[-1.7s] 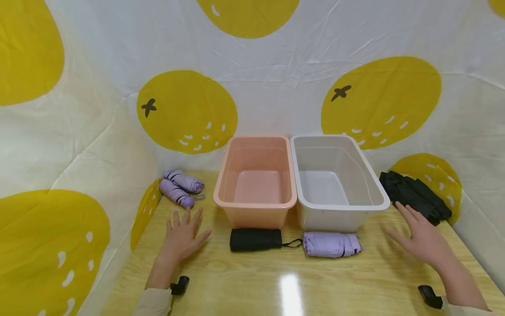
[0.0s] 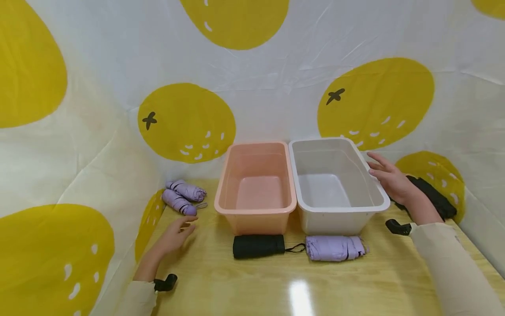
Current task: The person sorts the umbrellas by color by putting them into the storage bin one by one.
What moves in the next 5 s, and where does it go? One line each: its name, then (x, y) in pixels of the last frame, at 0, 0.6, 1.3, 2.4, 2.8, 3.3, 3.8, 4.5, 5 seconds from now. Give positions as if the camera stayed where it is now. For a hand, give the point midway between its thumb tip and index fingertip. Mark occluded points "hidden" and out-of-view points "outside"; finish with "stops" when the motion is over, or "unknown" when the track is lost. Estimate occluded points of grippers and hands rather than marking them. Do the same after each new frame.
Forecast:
folded purple umbrella: (179, 203) (179, 203) (179, 203) (184, 207) (187, 212) (191, 226) (186, 223) (180, 221) (180, 212)
left hand: (193, 223) (198, 225) (191, 215) (180, 211) (183, 216) (188, 223) (185, 225) (179, 221) (178, 204)

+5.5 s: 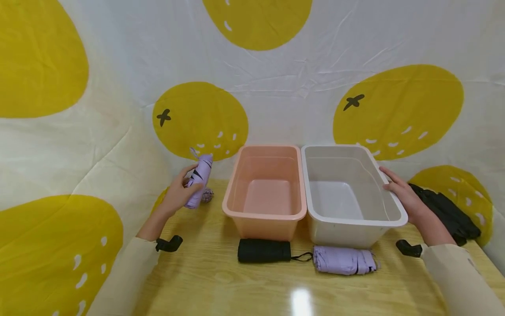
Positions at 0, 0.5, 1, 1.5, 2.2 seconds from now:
folded purple umbrella: (199, 181) (223, 159) (253, 156) (266, 156) (270, 168)
left hand: (197, 174) (224, 153) (255, 148) (270, 148) (274, 160)

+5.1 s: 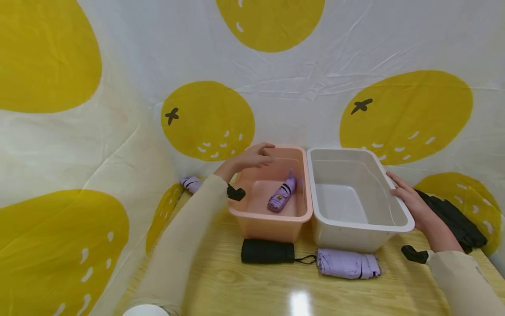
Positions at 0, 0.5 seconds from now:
left hand: (275, 153) (240, 150)

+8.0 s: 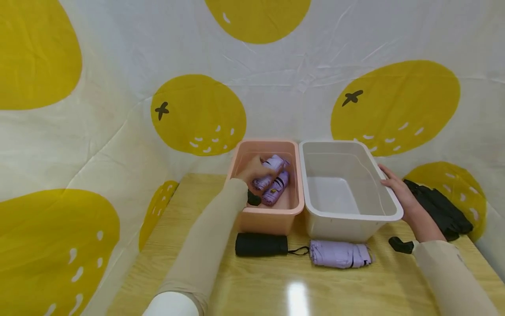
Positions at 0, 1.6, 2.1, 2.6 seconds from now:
folded purple umbrella: (268, 172) (265, 182) stops
left hand: (271, 170) (267, 180) (272, 168) (277, 150)

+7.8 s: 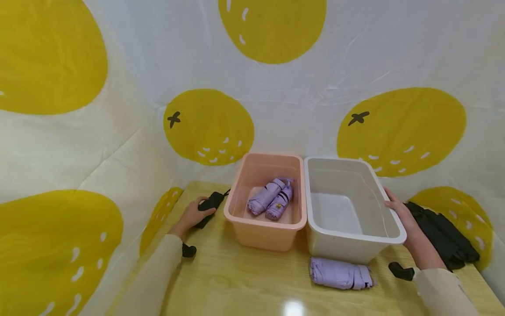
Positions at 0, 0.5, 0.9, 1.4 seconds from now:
folded black umbrella with wrist loop: (208, 209) (207, 209) (200, 195) hidden
left hand: (209, 206) (207, 207) (200, 192) unknown

